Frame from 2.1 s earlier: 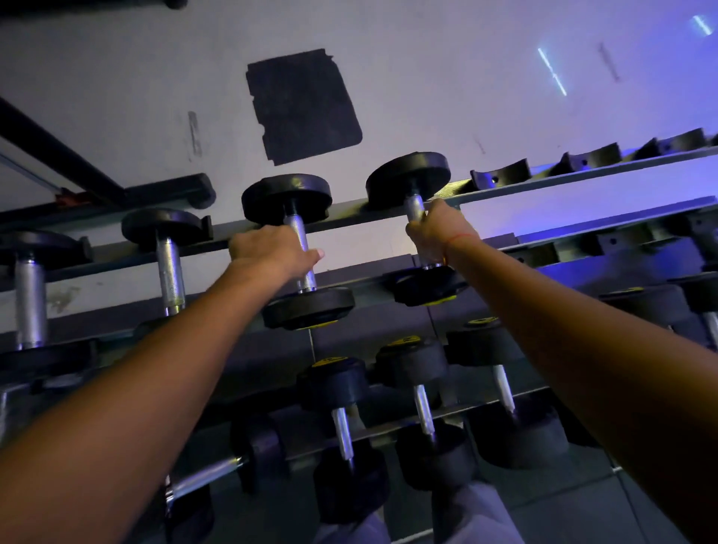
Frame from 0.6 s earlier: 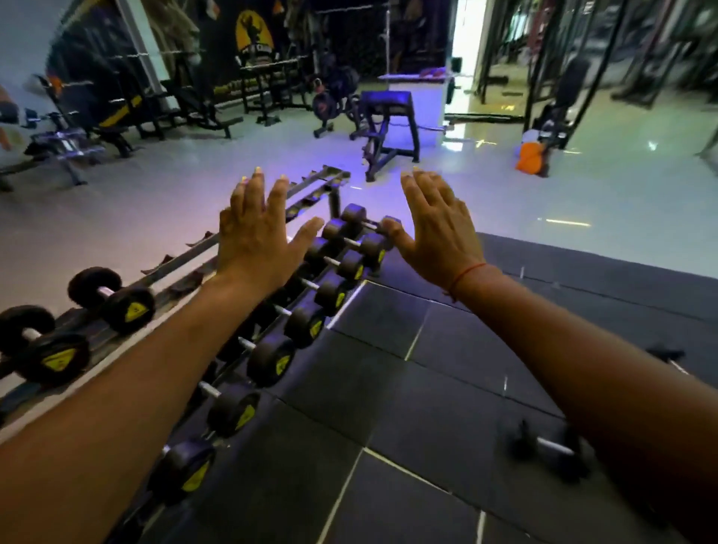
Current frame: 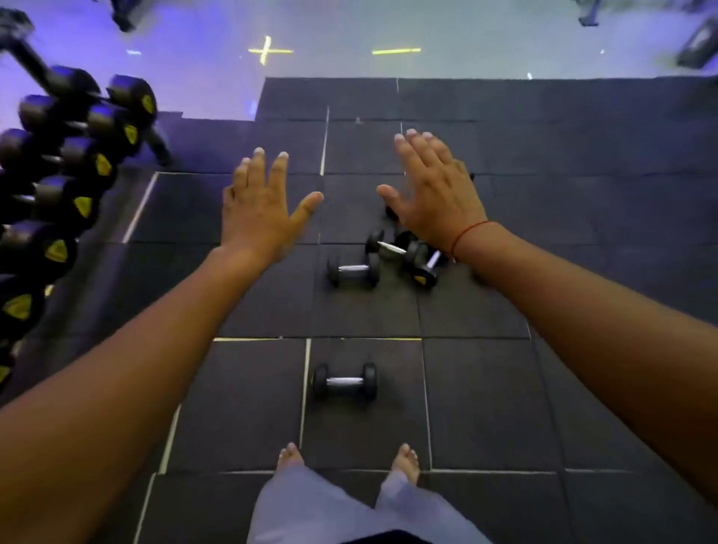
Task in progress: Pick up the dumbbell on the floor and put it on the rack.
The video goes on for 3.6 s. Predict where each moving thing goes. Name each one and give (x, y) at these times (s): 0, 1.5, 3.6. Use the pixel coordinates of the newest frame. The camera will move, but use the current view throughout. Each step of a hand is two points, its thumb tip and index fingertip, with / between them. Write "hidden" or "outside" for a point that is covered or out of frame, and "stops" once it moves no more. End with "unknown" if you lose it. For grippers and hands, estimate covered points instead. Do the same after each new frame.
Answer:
black 5 kg dumbbell: hidden (531, 196) (486, 240)
left hand: (314, 194)/(277, 152) (485, 208)/(461, 206) (452, 256)/(441, 259)
right hand: (384, 183)/(403, 132) (508, 210)/(506, 202) (486, 239)/(486, 242)

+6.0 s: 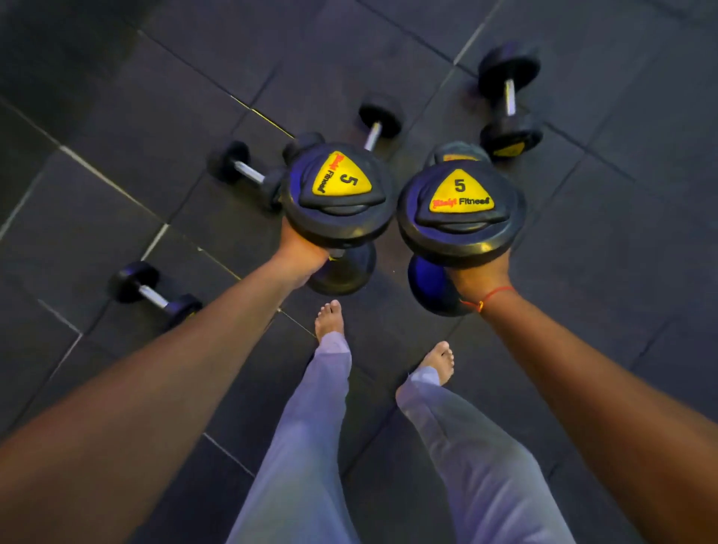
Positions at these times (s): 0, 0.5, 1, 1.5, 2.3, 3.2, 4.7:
black 5 kg dumbbell: (338, 222) outside outside outside outside outside outside
black 5 kg dumbbell: (455, 233) outside hidden hidden outside outside outside
left hand: (334, 308)/(330, 290) outside outside outside outside outside unknown
right hand: (440, 243)/(455, 223) (81, 152)/(90, 134) outside outside outside outside unknown

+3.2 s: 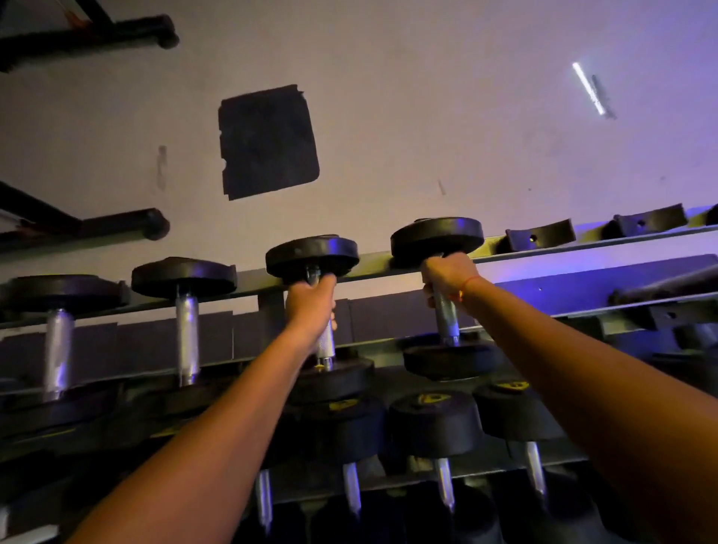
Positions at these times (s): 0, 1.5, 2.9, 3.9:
black 5 kg dumbbell: (321, 317) outside stops
black 5 kg dumbbell: (445, 298) outside hidden hidden
left hand: (334, 278)/(332, 291) outside unknown

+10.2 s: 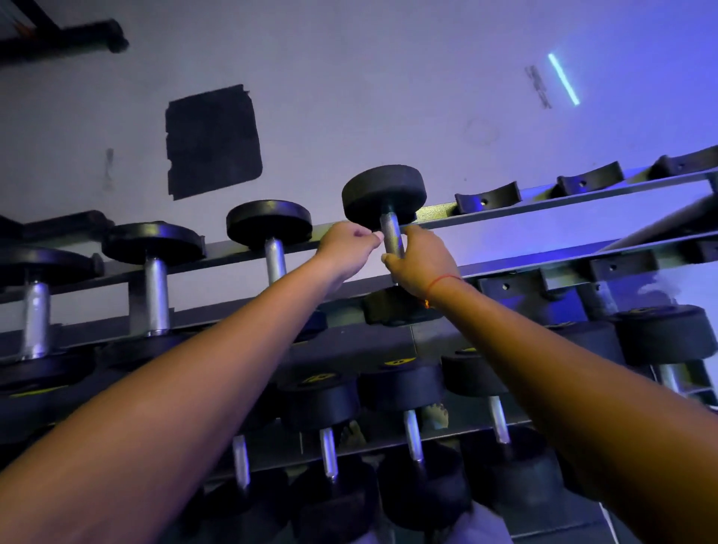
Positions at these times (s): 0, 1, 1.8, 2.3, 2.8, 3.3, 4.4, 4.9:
left hand: (380, 230)/(378, 242) outside unknown
right hand: (382, 253)/(399, 235) outside unknown

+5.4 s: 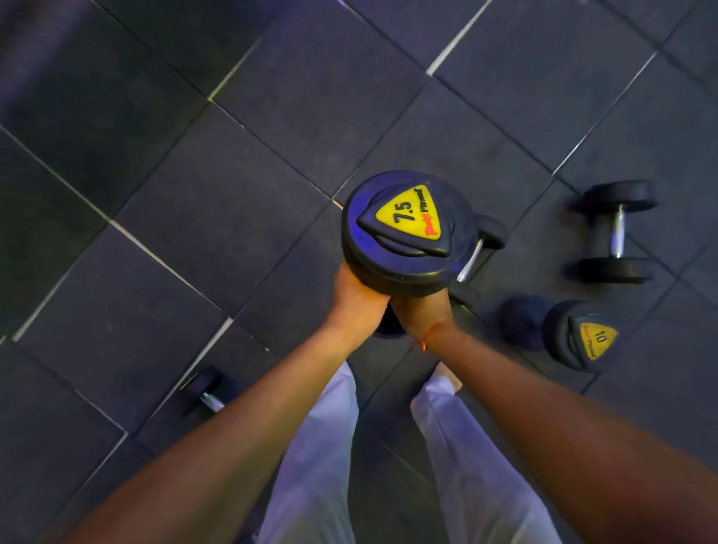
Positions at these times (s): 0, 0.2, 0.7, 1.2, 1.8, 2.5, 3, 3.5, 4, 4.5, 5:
black 7.5 kg dumbbell: (405, 247) (365, 213) outside outside outside outside outside outside stops
left hand: (398, 259)/(393, 245) (365, 218)/(358, 194) outside unknown
right hand: (399, 288)/(403, 283) (361, 252)/(357, 255) outside outside outside outside outside outside unknown

